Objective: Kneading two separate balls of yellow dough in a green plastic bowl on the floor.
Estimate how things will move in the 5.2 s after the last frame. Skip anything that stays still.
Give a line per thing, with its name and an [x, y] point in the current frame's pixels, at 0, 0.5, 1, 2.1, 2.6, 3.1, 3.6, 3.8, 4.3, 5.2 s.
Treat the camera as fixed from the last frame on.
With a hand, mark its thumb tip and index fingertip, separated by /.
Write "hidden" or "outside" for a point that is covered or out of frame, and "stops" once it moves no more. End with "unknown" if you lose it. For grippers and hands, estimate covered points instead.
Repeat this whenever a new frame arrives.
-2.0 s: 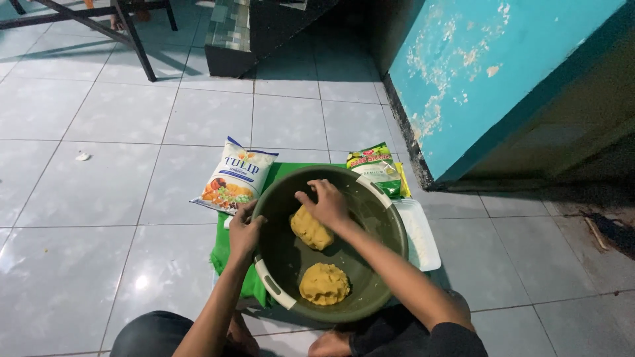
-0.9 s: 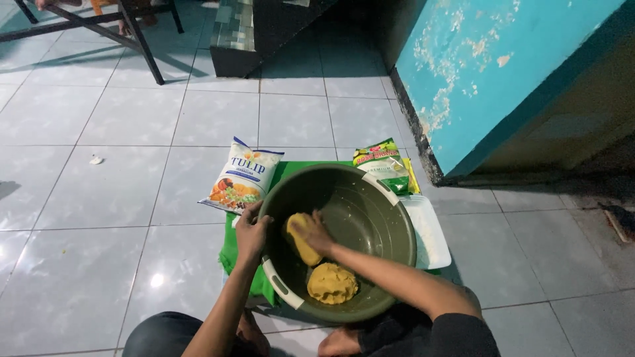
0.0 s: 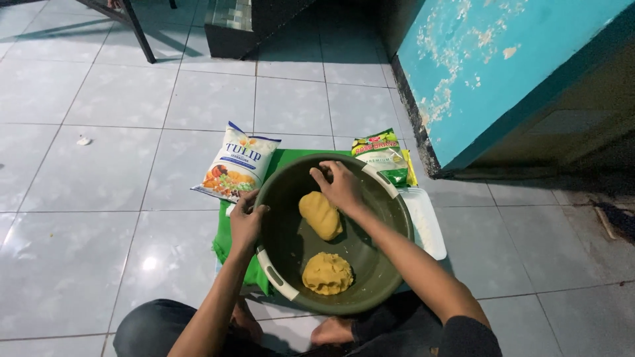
smooth oblong lump of yellow dough: [320, 215] [317, 217] [306, 223] [305, 217] [309, 224] [308, 227] [316, 221] [315, 217] [314, 222] [314, 223]
right hand: [311, 170]/[320, 166] [313, 185]/[326, 175] [305, 210]/[311, 201] [282, 220]/[283, 197] [292, 228]/[303, 199] [290, 230]/[297, 201] [307, 165]/[316, 151] [285, 220]/[291, 198] [280, 215]/[292, 198] [310, 226]/[323, 210]

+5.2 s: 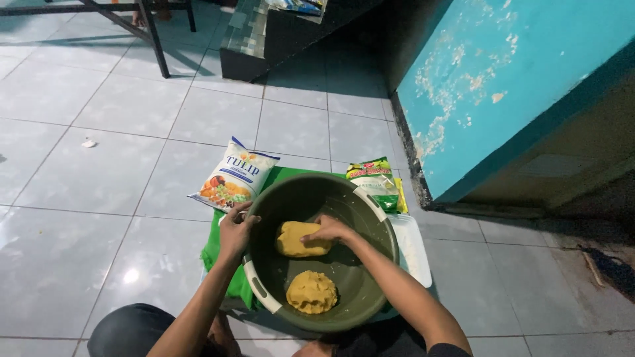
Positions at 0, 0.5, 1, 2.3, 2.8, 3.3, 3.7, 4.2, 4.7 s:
smooth oblong lump of yellow dough: [304, 239] [304, 240] [296, 226] [305, 242] [340, 226] [313, 240] [314, 240] [319, 239] [321, 237]
right hand: [299, 242]/[314, 228] [299, 251]/[307, 233] [312, 243]/[299, 227] [308, 233]/[320, 237] [332, 219]/[335, 207] [321, 240]/[332, 225] [317, 231]/[330, 236] [317, 237]/[327, 225] [325, 212]/[332, 205]

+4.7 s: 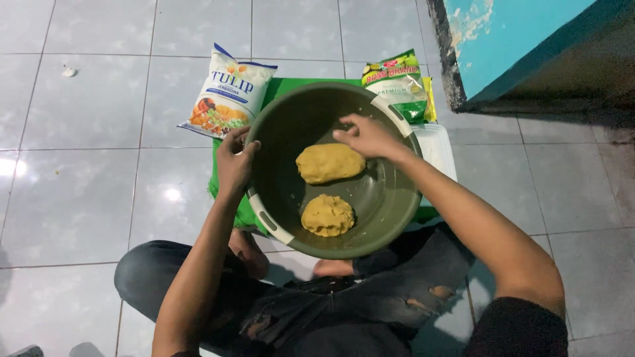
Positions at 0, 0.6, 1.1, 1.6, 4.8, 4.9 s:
smooth oblong lump of yellow dough: [330, 163] [329, 163] [326, 163] [353, 160] [356, 141] [361, 134]
left hand: [259, 145]/[251, 127] [260, 143]/[249, 127] [260, 143]/[248, 126] [264, 142]/[253, 125] [39, 288]/[60, 223] [149, 218]/[159, 177]
right hand: [333, 134]/[341, 123] [341, 148]/[370, 148] [330, 145]/[342, 156] [355, 147]/[361, 131] [354, 134]/[353, 113] [361, 124]/[361, 103]

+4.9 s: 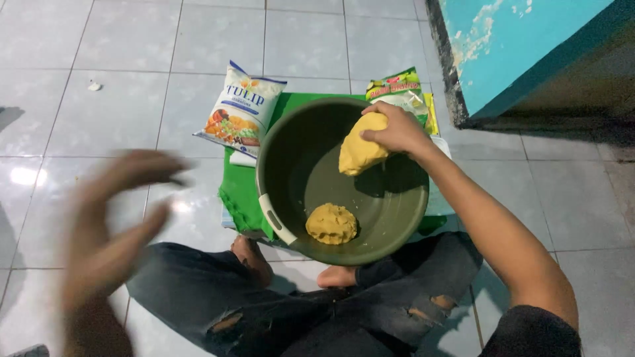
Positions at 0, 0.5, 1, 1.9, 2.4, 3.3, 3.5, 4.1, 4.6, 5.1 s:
smooth oblong lump of yellow dough: [363, 144] [325, 177] [325, 178] [339, 170] [325, 169] [326, 173] [325, 171] [319, 177] stops
left hand: [170, 206]/[180, 172] [268, 162]/[260, 146] [267, 159]/[261, 148] [268, 163]/[263, 150] [265, 162]/[259, 148] stops
right hand: [363, 134]/[363, 116] [337, 164]/[357, 154] [330, 162]/[346, 166] [347, 161]/[348, 151] [337, 136]/[343, 130] [325, 169]/[345, 156] [331, 167]/[340, 154] [354, 184]/[339, 159] [337, 171]/[347, 154] [327, 168]/[338, 175]

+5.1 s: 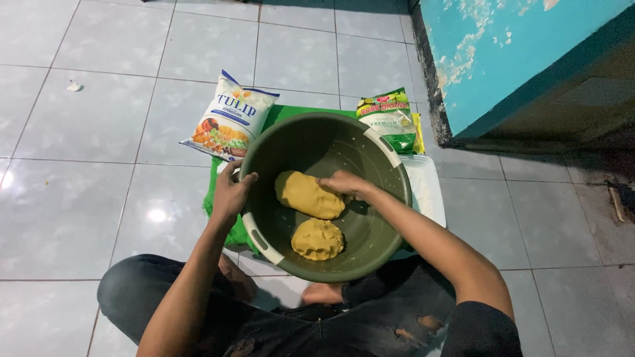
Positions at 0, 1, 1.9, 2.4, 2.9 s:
right hand: [318, 184]/[328, 191] [314, 187]/[319, 179] [328, 182]/[337, 165] [318, 173]/[333, 184] [318, 189]/[325, 185]

